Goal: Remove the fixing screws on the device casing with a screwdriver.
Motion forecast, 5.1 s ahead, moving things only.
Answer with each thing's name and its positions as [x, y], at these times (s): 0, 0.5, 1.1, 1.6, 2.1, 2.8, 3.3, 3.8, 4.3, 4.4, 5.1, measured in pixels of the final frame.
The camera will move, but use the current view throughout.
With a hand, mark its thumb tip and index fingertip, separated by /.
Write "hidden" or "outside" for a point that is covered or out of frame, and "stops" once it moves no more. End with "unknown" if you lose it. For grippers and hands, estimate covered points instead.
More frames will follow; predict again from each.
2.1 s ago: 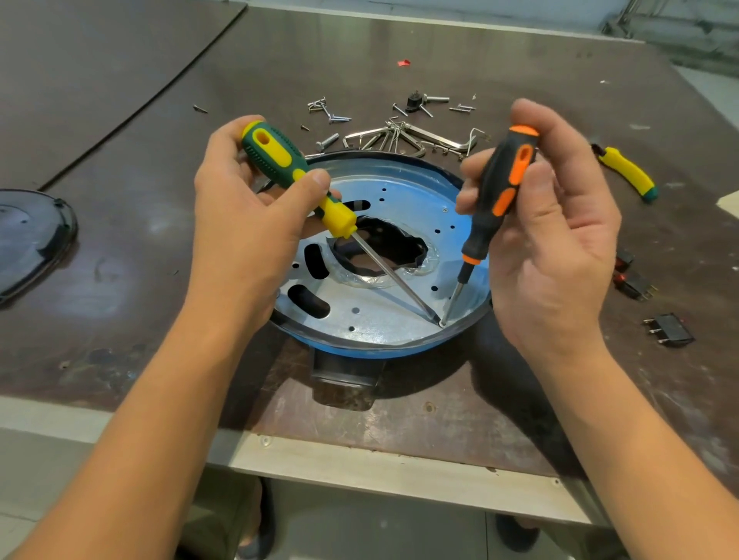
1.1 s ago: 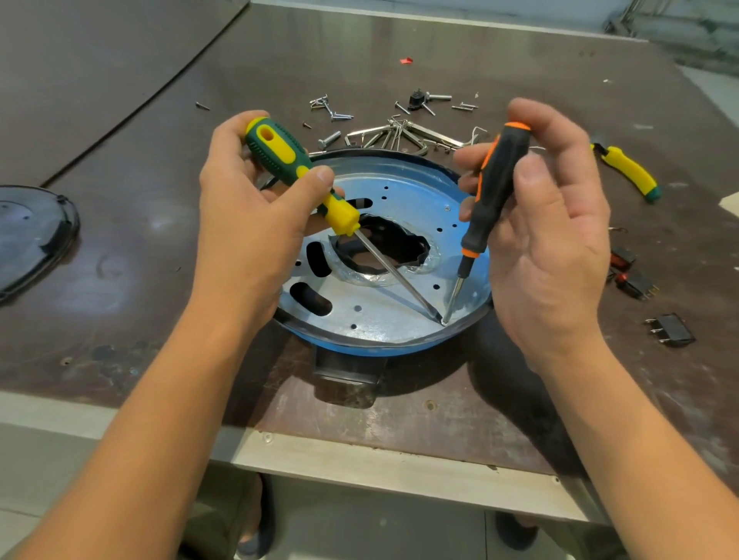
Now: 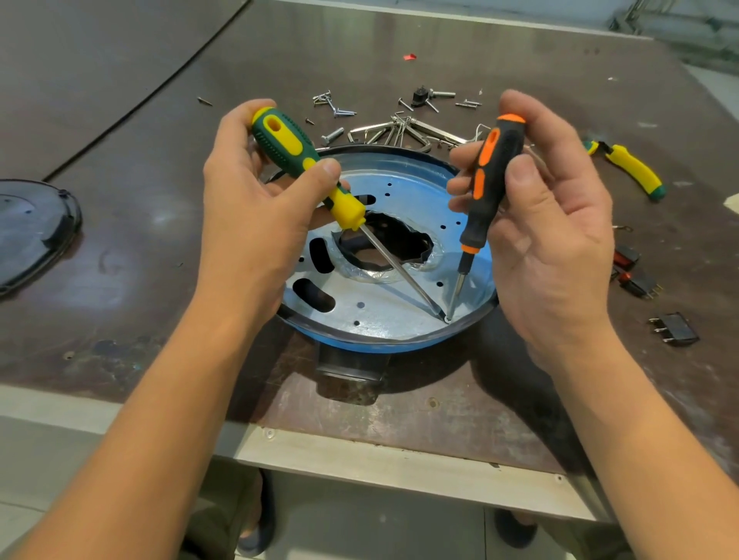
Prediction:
black and orange screwdriver: [482, 214] [491, 216] [490, 215] [491, 216] [497, 218] [511, 217] [503, 217] [488, 215] [494, 216] [489, 214] [496, 215]
right hand: [504, 166]/[495, 116] [497, 164]/[504, 120] [486, 168]/[501, 116] [518, 165]/[505, 120] [529, 151]/[507, 126] [536, 161]/[540, 126] [518, 167]/[525, 129] [514, 166]/[487, 117] [520, 154]/[500, 112] [498, 160]/[493, 115] [513, 148]/[506, 115]

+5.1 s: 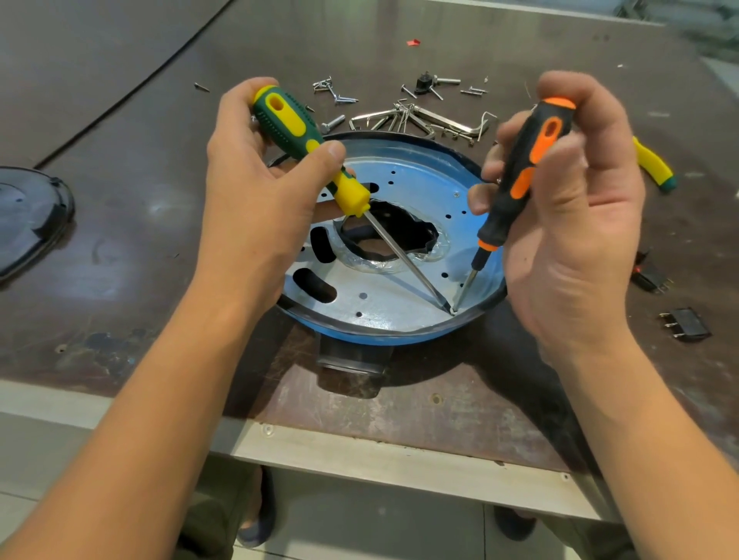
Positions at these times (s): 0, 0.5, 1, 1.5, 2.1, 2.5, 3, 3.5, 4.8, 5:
right hand: [528, 130]/[520, 96] [512, 138]/[514, 96] [518, 151]/[520, 95] [533, 131]/[519, 100] [509, 153]/[522, 87] [503, 158]/[517, 99] [535, 142]/[520, 99] [512, 146]/[525, 93] [555, 113]/[532, 88] [531, 144]/[527, 97]

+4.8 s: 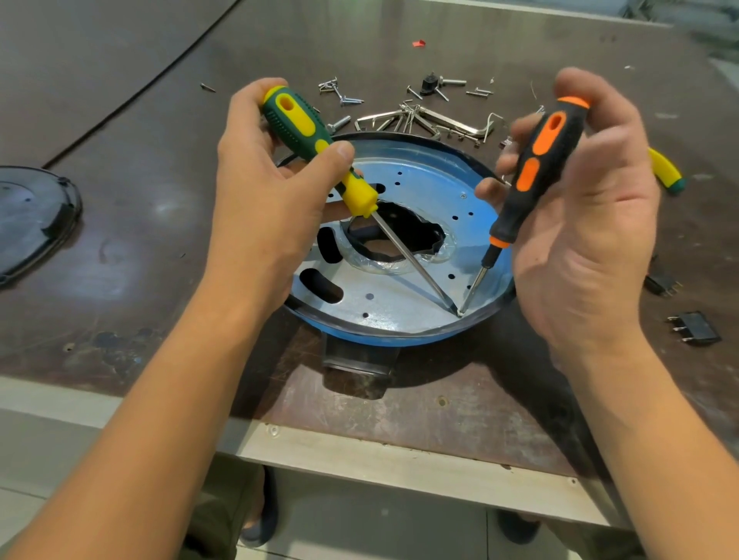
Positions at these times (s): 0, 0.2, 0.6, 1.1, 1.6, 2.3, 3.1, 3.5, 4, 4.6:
right hand: [566, 116]/[542, 90] [541, 146]/[537, 99] [545, 147]/[539, 103] [539, 154]/[529, 103] [572, 147]/[561, 106] [572, 148]/[561, 109] [545, 147]/[537, 96] [549, 148]/[541, 98] [554, 126]/[541, 92] [554, 146]/[541, 98]

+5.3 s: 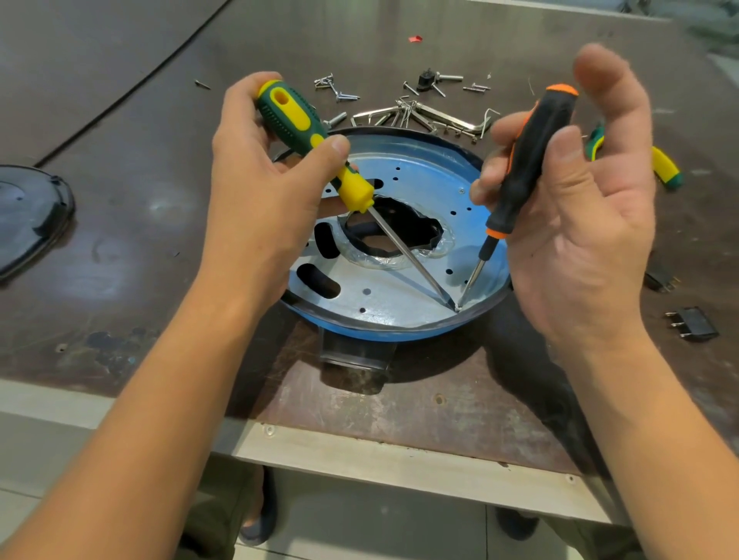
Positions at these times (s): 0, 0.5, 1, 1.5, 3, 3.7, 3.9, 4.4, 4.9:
right hand: [542, 139]/[553, 85] [553, 132]/[544, 87] [521, 138]/[534, 82] [551, 136]/[537, 85] [545, 134]/[543, 87] [532, 145]/[552, 88] [509, 149]/[542, 90] [506, 154]/[536, 95] [519, 145]/[531, 88]

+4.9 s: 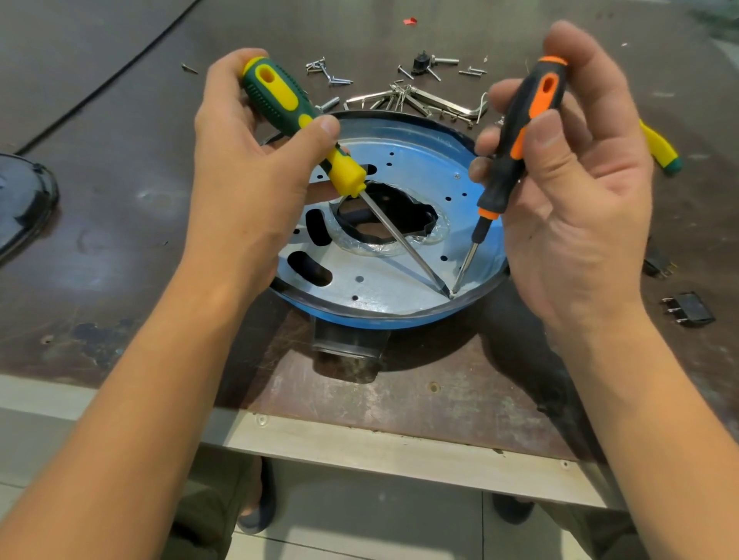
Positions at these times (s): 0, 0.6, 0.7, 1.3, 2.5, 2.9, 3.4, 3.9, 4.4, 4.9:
green and yellow screwdriver: [337, 166] [337, 168] [336, 167] [338, 168] [302, 124] [295, 125] [341, 91] [351, 131] [343, 140] [347, 140]
black and orange screwdriver: [505, 173] [515, 175] [509, 173] [483, 243] [615, 207] [587, 141] [515, 198] [581, 159] [545, 143] [548, 146]
round blue metal device casing: [381, 219] [381, 219] [381, 219] [381, 219] [381, 219] [381, 219] [363, 233] [354, 247] stops
left hand: [328, 126]/[280, 71] [328, 125]/[278, 69] [328, 124]/[278, 67] [324, 123]/[273, 62] [279, 70]/outside [273, 70]/outside [337, 35]/outside [337, 82]/[278, 20] [323, 89]/[266, 32] [328, 83]/[263, 27]
right hand: [515, 124]/[527, 65] [519, 126]/[531, 68] [513, 130]/[521, 66] [437, 275]/[497, 272] [555, 220]/[576, 234] [533, 53]/[545, 97] [485, 204]/[472, 175] [548, 86]/[563, 96] [573, 42]/[556, 61] [572, 64]/[558, 75]

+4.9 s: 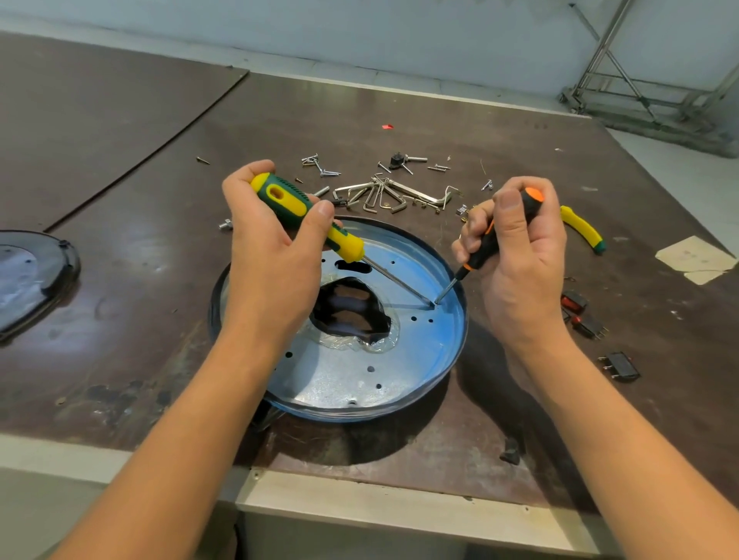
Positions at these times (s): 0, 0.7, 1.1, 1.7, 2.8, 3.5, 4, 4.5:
black and orange screwdriver: [486, 246] [466, 242] [467, 238] [471, 236] stops
left hand: [327, 203]/[283, 166] [331, 197]/[291, 158] [340, 199]/[298, 158] [341, 196]/[300, 152] [344, 202]/[299, 155] [344, 204]/[300, 158] [345, 206]/[297, 164] [345, 210]/[297, 175]
right hand: [496, 194]/[488, 201] [449, 208]/[480, 148] [487, 194]/[482, 169] [492, 204]/[484, 172] [473, 208]/[484, 176] [496, 192]/[490, 174] [481, 195]/[483, 168] [495, 196]/[488, 167]

